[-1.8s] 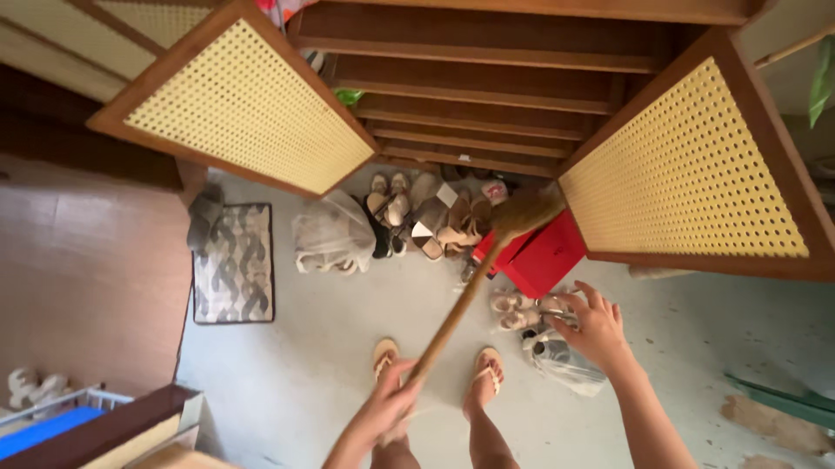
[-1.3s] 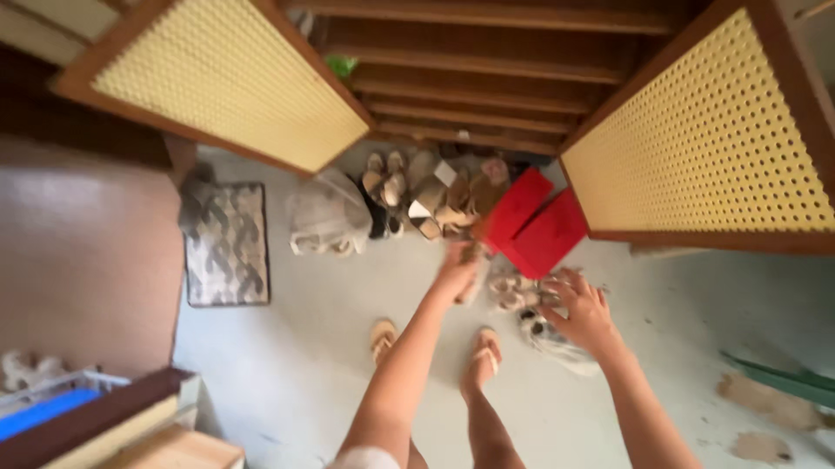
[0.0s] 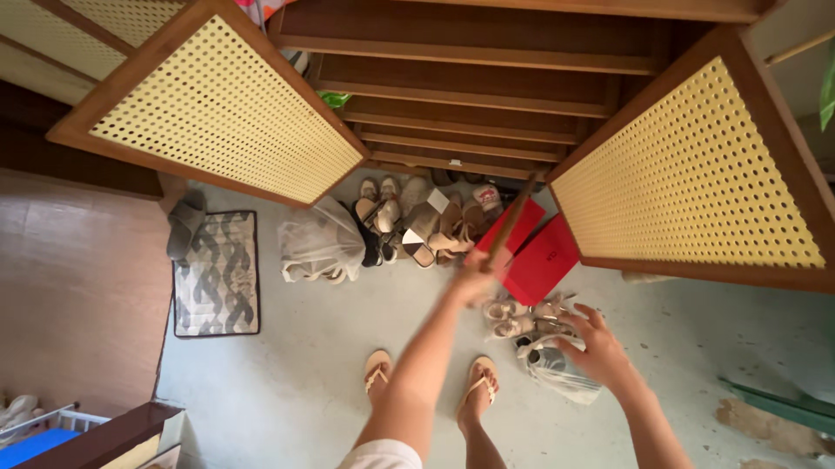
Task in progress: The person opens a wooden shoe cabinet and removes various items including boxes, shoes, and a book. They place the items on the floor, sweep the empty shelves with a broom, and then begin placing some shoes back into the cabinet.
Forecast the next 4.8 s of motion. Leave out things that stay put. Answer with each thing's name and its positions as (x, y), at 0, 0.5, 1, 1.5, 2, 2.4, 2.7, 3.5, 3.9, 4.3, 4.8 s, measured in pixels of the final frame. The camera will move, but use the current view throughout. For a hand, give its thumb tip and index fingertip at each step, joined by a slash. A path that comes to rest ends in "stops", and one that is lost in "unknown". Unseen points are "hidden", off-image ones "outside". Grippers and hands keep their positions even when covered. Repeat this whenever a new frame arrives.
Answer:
straw broom: (505, 231) (383, 257) (522, 223) (461, 226) (410, 287) (155, 332) (118, 267) (275, 278) stops
wide red shoebox: (544, 262) (544, 262) (544, 262) (544, 262) (544, 262) (544, 262) (544, 262) (544, 262) (544, 262) (544, 262) (529, 283)
left hand: (485, 267)/(479, 256) (353, 349)/(346, 334) (517, 264)/(515, 250) (471, 254)/(460, 235) (366, 367)/(366, 337) (160, 451)/(145, 430) (160, 338)/(138, 322) (443, 288)/(444, 281) (491, 301)/(488, 305) (509, 291)/(500, 291) (498, 302)/(494, 290)
right hand: (558, 341)/(560, 316) (554, 334)/(556, 310) (556, 348)/(558, 323) (558, 365)/(561, 343) (510, 341)/(516, 320) (399, 310)/(412, 305) (324, 316)/(338, 289) (536, 355)/(543, 345) (561, 351)/(564, 345) (535, 319)/(538, 321) (515, 320)/(546, 312)

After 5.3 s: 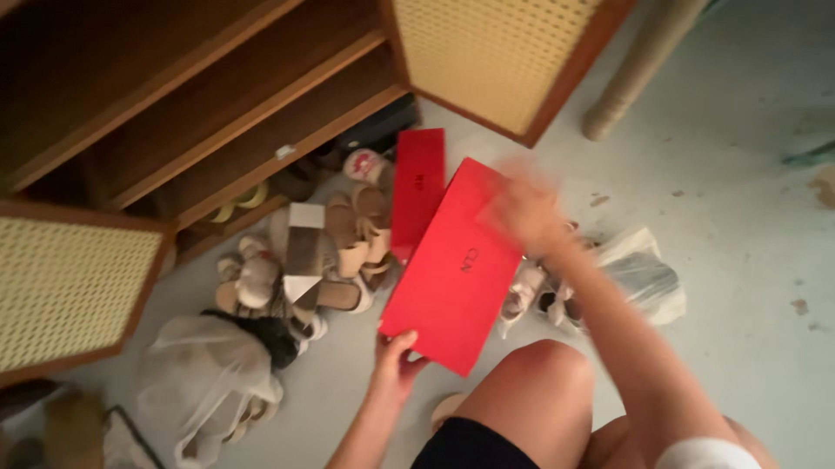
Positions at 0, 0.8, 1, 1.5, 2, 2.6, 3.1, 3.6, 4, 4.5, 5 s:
wide red shoebox: (457, 266) (396, 222) (394, 232) (404, 246) (440, 260) (565, 248) (659, 197) (655, 230) stops
narrow red shoebox: (417, 189) (417, 189) (417, 189) (417, 189) (417, 189) (417, 189) (417, 189) (417, 189) (437, 191) (474, 282) (472, 243)
narrow red shoebox lid: (417, 184) (417, 184) (417, 184) (417, 184) (417, 184) (417, 184) (417, 184) (417, 184) (434, 185) (473, 280) (470, 241)
left hand: (410, 335)/(399, 313) (383, 297)/(386, 291) (382, 301)/(341, 293) (398, 238)/(382, 214) (377, 188)/(355, 179) (506, 274)/(516, 268) (662, 243)/(646, 239) (452, 254)/(443, 240) (434, 239)/(416, 230) (429, 202)/(411, 183) (508, 272)/(499, 242)
right hand: (491, 223)/(493, 185) (413, 260)/(424, 230) (416, 272)/(431, 234) (431, 286)/(445, 240) (475, 307)/(485, 261) (603, 296)/(608, 268) (594, 327)/(620, 311) (527, 266)/(532, 251) (447, 243)/(468, 228) (508, 307)/(516, 267) (527, 315)/(533, 282)

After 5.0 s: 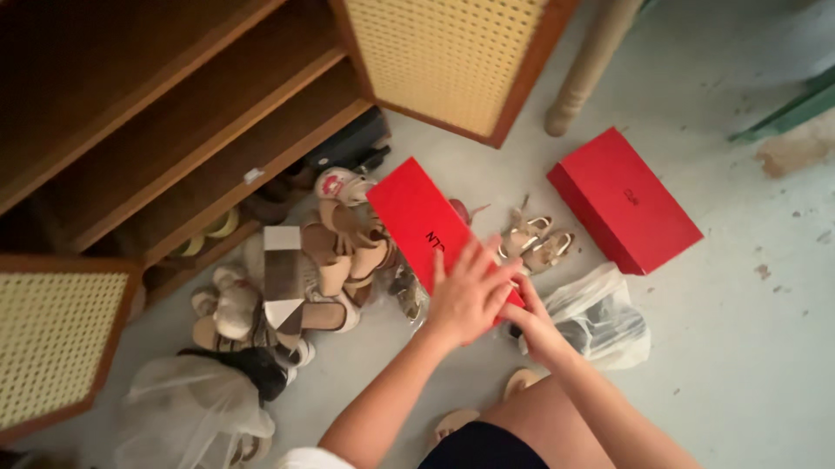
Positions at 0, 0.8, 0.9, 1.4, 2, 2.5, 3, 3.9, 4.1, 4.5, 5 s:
narrow red shoebox: (441, 241) (660, 201) (628, 189) stops
narrow red shoebox lid: (438, 238) (670, 192) (637, 181) stops
beige pointed high-heel shoe: (327, 261) (327, 261) (327, 261) (327, 261) (327, 261) (327, 261) (327, 261) (354, 250) (353, 274) (320, 230) (314, 231)
beige pointed high-heel shoe: (357, 245) (357, 245) (357, 245) (357, 245) (357, 245) (357, 245) (357, 245) (366, 253) (366, 277) (286, 288) (244, 269)
left hand: (479, 264)/(466, 236) (596, 187)/(566, 159) (571, 207)/(551, 194) (441, 249)/(442, 236) (327, 299)/(319, 286) (353, 307)/(359, 281) (390, 279)/(373, 262) (354, 272)/(359, 263) (350, 303)/(354, 291) (287, 328)/(296, 292) (283, 347)/(277, 345)
right hand: (501, 305)/(504, 272) (713, 243)/(768, 244) (690, 251)/(743, 246) (550, 243)/(562, 209) (375, 310)/(371, 283) (392, 272)/(390, 268) (430, 270)/(416, 274) (445, 270)/(438, 268) (384, 304)/(380, 253) (368, 307)/(347, 294) (381, 304)/(362, 296)

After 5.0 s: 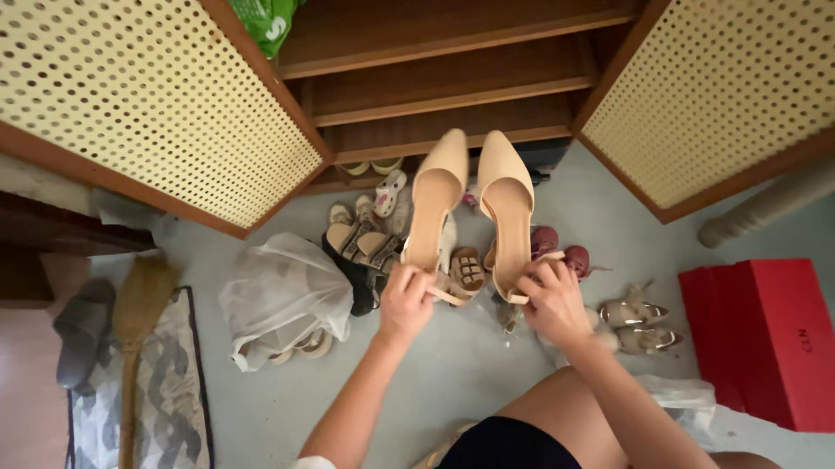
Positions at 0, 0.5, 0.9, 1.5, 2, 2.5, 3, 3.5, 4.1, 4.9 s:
beige pointed high-heel shoe: (506, 208) (555, 186) (736, 45) outside outside outside outside outside outside outside
beige pointed high-heel shoe: (436, 206) (490, 195) (598, 76) outside outside outside outside outside outside outside
left hand: (428, 287)/(431, 282) (502, 278)/(504, 272) (614, 212)/(629, 194) outside outside outside outside outside outside (630, 31)/(635, 68)
right hand: (527, 301)/(520, 285) (570, 286)/(564, 267) (755, 228)/(754, 194) outside outside outside outside outside outside (724, 75)/(702, 16)

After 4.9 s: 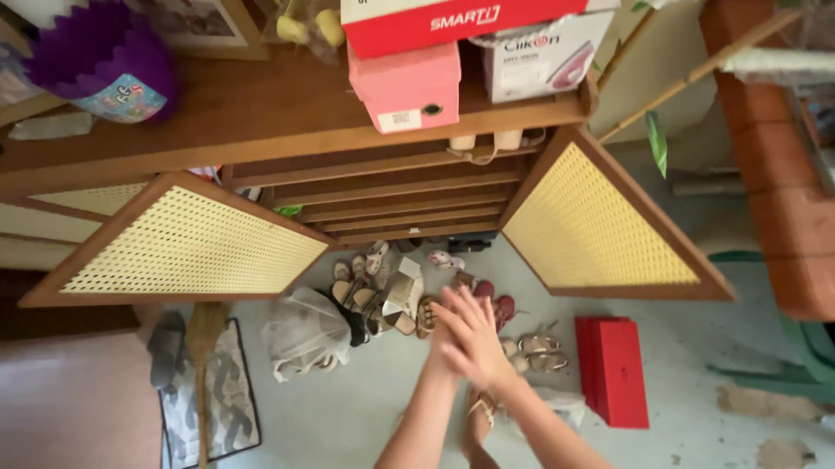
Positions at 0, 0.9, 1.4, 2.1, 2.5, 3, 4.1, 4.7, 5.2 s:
flat slide sandal with lettered strap: (346, 296) (346, 296) (346, 296) (346, 296) (346, 296) (352, 291) (321, 302) (343, 314) (365, 330)
flat slide sandal with lettered strap: (368, 304) (368, 304) (368, 304) (368, 304) (368, 304) (362, 314) (350, 292) (354, 309) (382, 327)
left hand: (441, 286)/(463, 280) (262, 420)/(258, 427) (338, 359)/(324, 339) (354, 362)/(349, 358) (370, 308)/(369, 308) (374, 309)/(377, 308) (338, 328)/(335, 320) (348, 333)/(352, 318) (369, 341)/(372, 330)
right hand: (456, 325)/(460, 293) (407, 397)/(394, 383) (479, 372)/(468, 365) (381, 356)/(383, 355) (393, 326)/(413, 302) (383, 333)/(391, 316) (357, 316)/(376, 305) (365, 319)/(360, 318) (391, 341)/(389, 338)

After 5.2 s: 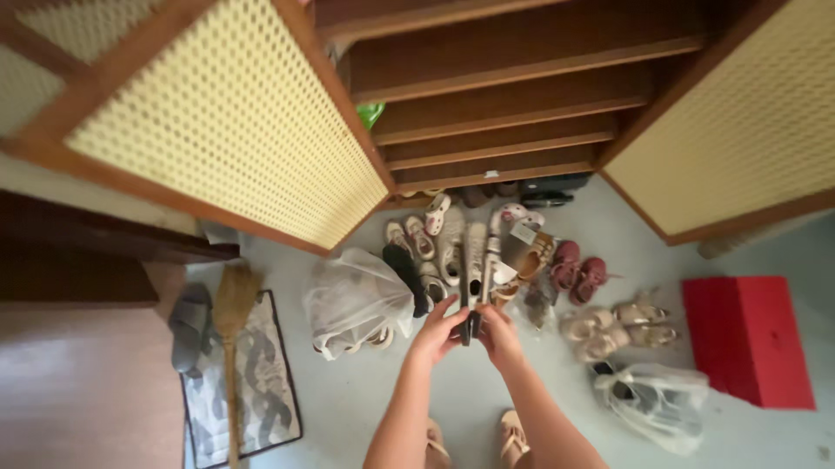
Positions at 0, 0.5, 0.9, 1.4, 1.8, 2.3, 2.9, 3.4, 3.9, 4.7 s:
narrow red shoebox lid: (776, 343) (776, 343) (776, 343) (776, 343) (776, 343) (776, 343) (779, 361) outside outside outside
flat slide sandal with lettered strap: (466, 289) (459, 325) (511, 295) (552, 328) (677, 396) (734, 420) (725, 370) (729, 363) (773, 368) (763, 358)
flat slide sandal with lettered strap: (484, 287) (541, 323) (529, 294) (561, 321) (697, 397) (756, 421) (749, 373) (754, 370) (803, 376) (787, 364)
left hand: (460, 309)/(458, 297) (474, 344)/(458, 319) (505, 358)/(497, 320) (553, 410)/(523, 337) (659, 432)/(632, 402) (719, 453)/(713, 450) (725, 409)/(713, 390) (740, 405)/(727, 384) (798, 412)/(780, 399) (727, 375)/(705, 356)
right hand: (483, 309)/(478, 307) (528, 349)/(519, 348) (516, 349)/(508, 334) (552, 384)/(535, 359) (690, 429)/(664, 413) (805, 462)/outside (758, 401)/(824, 382) (809, 412)/outside outside (823, 407)/outside

